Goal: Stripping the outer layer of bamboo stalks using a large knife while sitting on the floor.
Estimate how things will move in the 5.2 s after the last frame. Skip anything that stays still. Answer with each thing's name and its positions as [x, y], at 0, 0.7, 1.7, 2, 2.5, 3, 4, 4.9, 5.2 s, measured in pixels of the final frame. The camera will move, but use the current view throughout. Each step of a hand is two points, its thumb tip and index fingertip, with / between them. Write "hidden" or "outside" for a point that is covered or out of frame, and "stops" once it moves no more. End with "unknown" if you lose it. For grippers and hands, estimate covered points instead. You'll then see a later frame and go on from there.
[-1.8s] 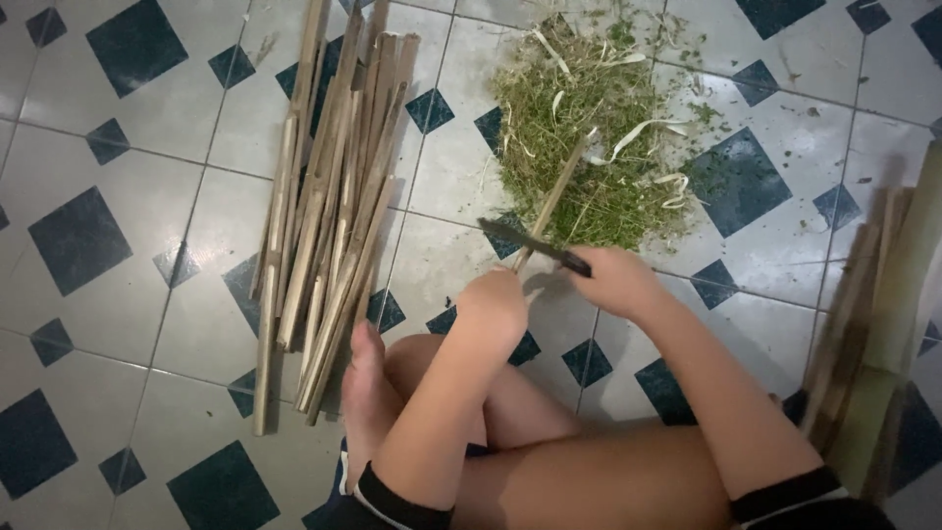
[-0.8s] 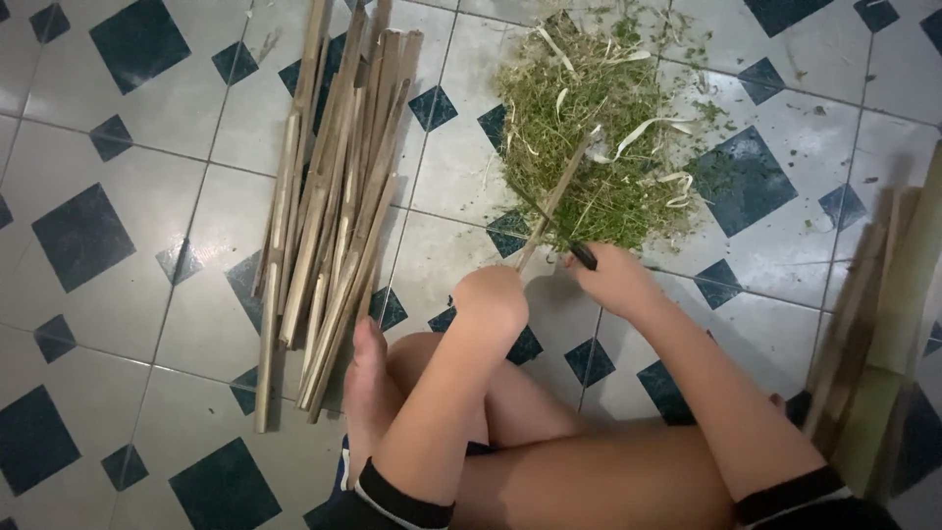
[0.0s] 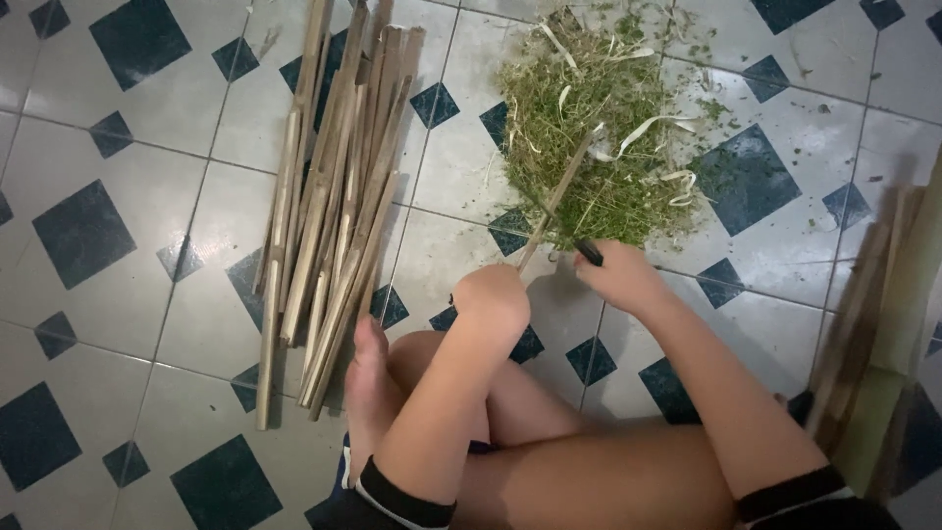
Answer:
black-handled knife: [565, 230] [549, 232] [569, 209] [552, 225] [559, 218] [559, 220] [549, 229] [550, 230] [569, 211]
right hand: [581, 254]/[582, 273] [575, 263]/[575, 273] [581, 233]/[586, 237] [568, 234]/[576, 246] [577, 231]/[580, 246] [578, 233]/[578, 243] [567, 235]/[575, 246] [565, 239]/[574, 248] [585, 227]/[593, 244]

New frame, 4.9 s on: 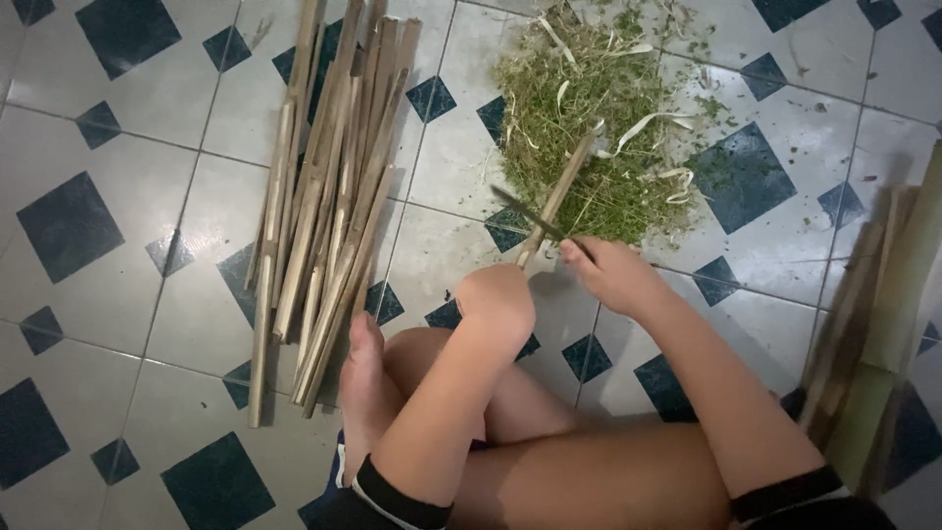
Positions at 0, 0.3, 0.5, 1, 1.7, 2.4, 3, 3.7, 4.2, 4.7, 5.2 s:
black-handled knife: [549, 230] [568, 211] [551, 226] [556, 219] [563, 217] [559, 219] [576, 206] [542, 234] [547, 233] [566, 218] [588, 210]
right hand: [565, 239]/[573, 248] [584, 226]/[592, 244] [570, 237]/[578, 250] [577, 230]/[589, 244] [574, 230]/[590, 242] [580, 227]/[595, 240] [593, 226]/[601, 246] [556, 244]/[576, 250] [566, 241]/[583, 245] [578, 229]/[598, 237] [597, 221]/[619, 240]

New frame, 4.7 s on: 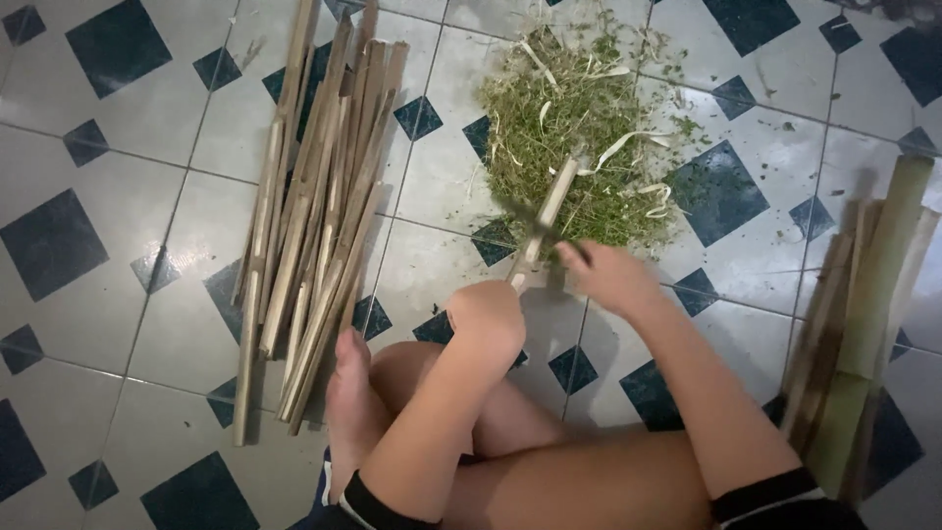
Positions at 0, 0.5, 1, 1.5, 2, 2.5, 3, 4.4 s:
black-handled knife: [548, 233] [568, 225] [565, 224] [552, 217] [592, 205] [658, 173] [653, 184] [600, 201]
split bamboo strip: [524, 264] [527, 265] [525, 266] [521, 265] [522, 262] [534, 265] [531, 262] [542, 254]
left hand: [497, 312]/[493, 318] [493, 316]/[499, 322] [491, 321]/[501, 325] [493, 326]/[493, 302] [496, 332]/[493, 297] [523, 307]/[522, 292] [517, 288]/[515, 274] [527, 271]/[522, 264]
right hand: [559, 243]/[579, 251] [577, 236]/[598, 254] [576, 241]/[590, 252] [578, 236]/[587, 244] [605, 223]/[613, 228] [664, 202]/[671, 210] [676, 188]/[667, 203] [593, 239]/[611, 232]

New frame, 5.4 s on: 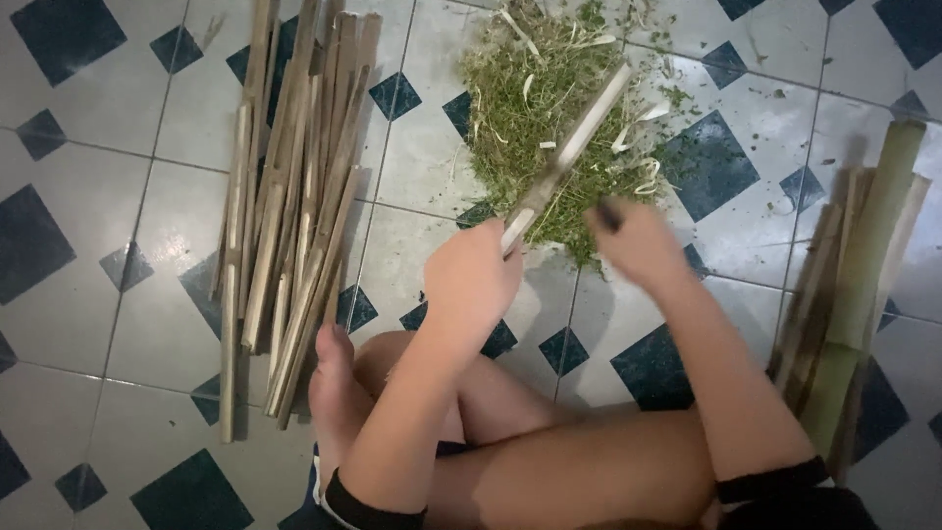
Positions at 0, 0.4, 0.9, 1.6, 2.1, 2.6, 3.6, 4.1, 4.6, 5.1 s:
black-handled knife: [580, 188] [577, 190] [617, 159] [622, 165] [636, 180] [582, 201] [483, 221] [492, 235] [474, 222] [472, 235]
split bamboo strip: [515, 231] [517, 233] [523, 234] [549, 191] [506, 104] [474, 163] [442, 221] [447, 228] [424, 227] [409, 229]
left hand: [509, 246]/[499, 257] [508, 252]/[500, 258] [511, 257]/[499, 260] [537, 231]/[516, 227] [526, 184]/[535, 151] [494, 191]/[513, 173] [405, 227]/[454, 243] [407, 220]/[443, 243] [389, 206]/[426, 236] [363, 207]/[415, 230]
right hand: [586, 220]/[603, 231] [595, 217]/[603, 212] [617, 202]/[626, 211] [619, 200]/[614, 202] [616, 220]/[594, 255] [572, 247]/[563, 241] [533, 260]/[504, 297] [519, 261]/[503, 275] [512, 260]/[497, 261] [518, 263]/[498, 313]

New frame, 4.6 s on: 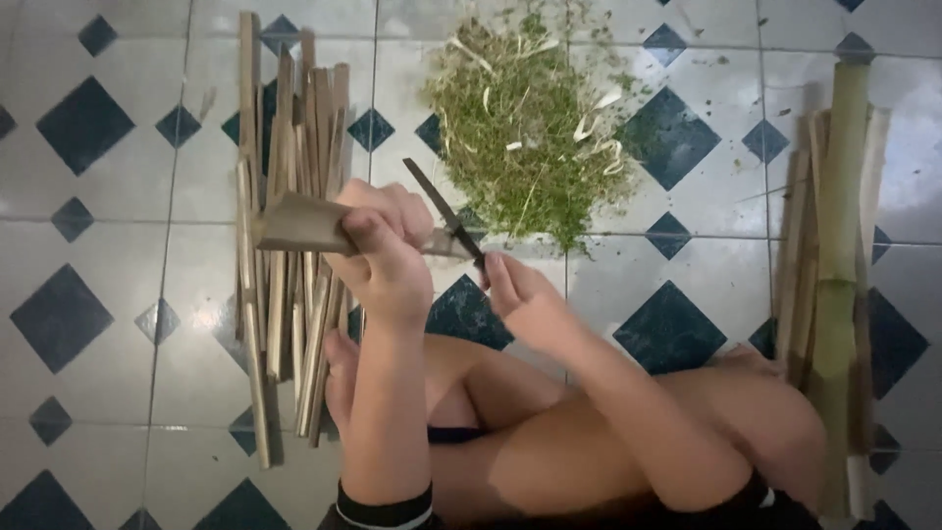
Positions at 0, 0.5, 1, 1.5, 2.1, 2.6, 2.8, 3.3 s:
black-handled knife: [456, 228] [455, 240] [463, 244] [477, 250] [467, 246] [467, 255] stops
split bamboo strip: [383, 236] [370, 240] [378, 242] [390, 236] [400, 256] [397, 251] [381, 231] [395, 215]
left hand: [341, 221]/[391, 244] [320, 225]/[380, 240] [330, 235]/[388, 246] [345, 229]/[403, 253] [406, 255]/[403, 286] [315, 284]/[396, 280] [264, 265]/[371, 243] [399, 216]/[426, 222]
right hand: [496, 257]/[487, 262] [501, 259]/[492, 310] [509, 261]/[503, 310] [502, 280]/[504, 285] [477, 311]/[492, 319] [485, 305]/[494, 318] [483, 296]/[492, 296] [481, 292]/[473, 324]

